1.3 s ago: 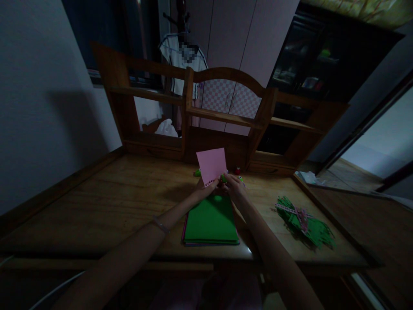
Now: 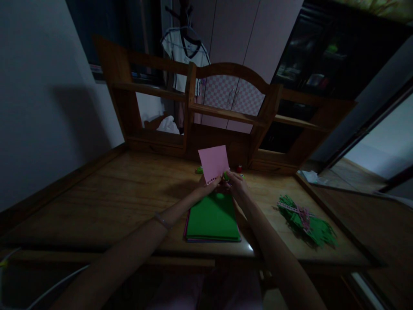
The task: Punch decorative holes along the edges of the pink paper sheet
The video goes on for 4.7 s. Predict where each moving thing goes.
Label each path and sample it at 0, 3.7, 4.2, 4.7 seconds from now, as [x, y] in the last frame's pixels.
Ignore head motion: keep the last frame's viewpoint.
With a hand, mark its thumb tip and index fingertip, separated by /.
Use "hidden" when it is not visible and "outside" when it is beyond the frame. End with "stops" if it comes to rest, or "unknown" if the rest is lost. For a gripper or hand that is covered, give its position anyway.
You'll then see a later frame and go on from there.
small green craft punch: [226, 176] [235, 171] [233, 171] [228, 175]
right hand: [228, 172]/[225, 176] [241, 166]/[232, 171] [239, 166]/[230, 170] [231, 170]/[227, 174]

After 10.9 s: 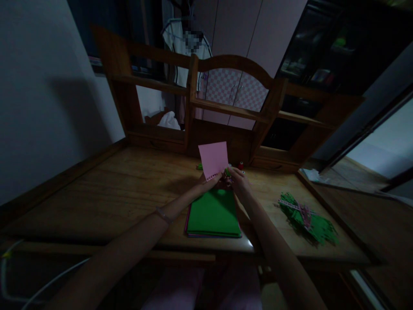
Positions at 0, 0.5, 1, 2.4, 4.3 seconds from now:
small green craft punch: [227, 172] [226, 172] [227, 172] [229, 169] [238, 167]
right hand: [229, 170]/[227, 170] [229, 170]/[227, 169] [229, 169]/[227, 170] [232, 166]/[227, 169] [245, 163]/[234, 167]

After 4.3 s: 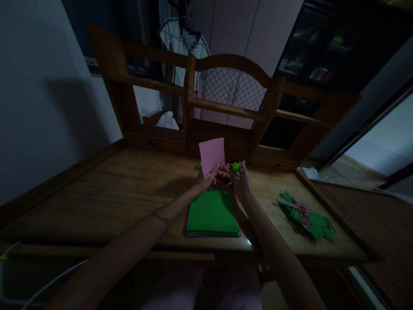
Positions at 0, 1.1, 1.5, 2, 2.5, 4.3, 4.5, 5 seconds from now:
pink paper sheet: hidden [211, 156] [212, 156] [212, 155] [211, 155] hidden [216, 150] [220, 150]
right hand: [243, 163]/[232, 166] [240, 163]/[236, 164] [240, 162]/[233, 165] [239, 162]/[233, 165] [239, 162]/[232, 165] [243, 162]/[236, 163] [245, 162]/[239, 163] [247, 162]/[241, 163]

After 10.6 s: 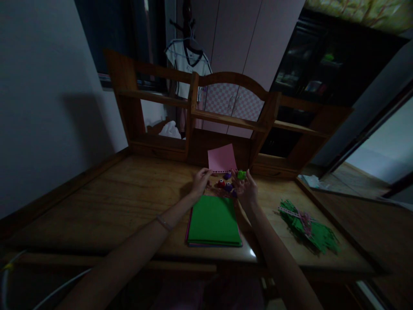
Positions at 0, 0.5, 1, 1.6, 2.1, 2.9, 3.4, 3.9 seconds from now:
pink paper sheet: [222, 158] [217, 163] [220, 166] [223, 169] [223, 167] stops
left hand: [213, 170]/[213, 173] [213, 170]/[213, 172] [213, 169]/[213, 172] [212, 168]/[212, 174] [224, 178]/[220, 188] [225, 179]/[222, 187] [231, 192]/[229, 187] [231, 194]/[230, 188]

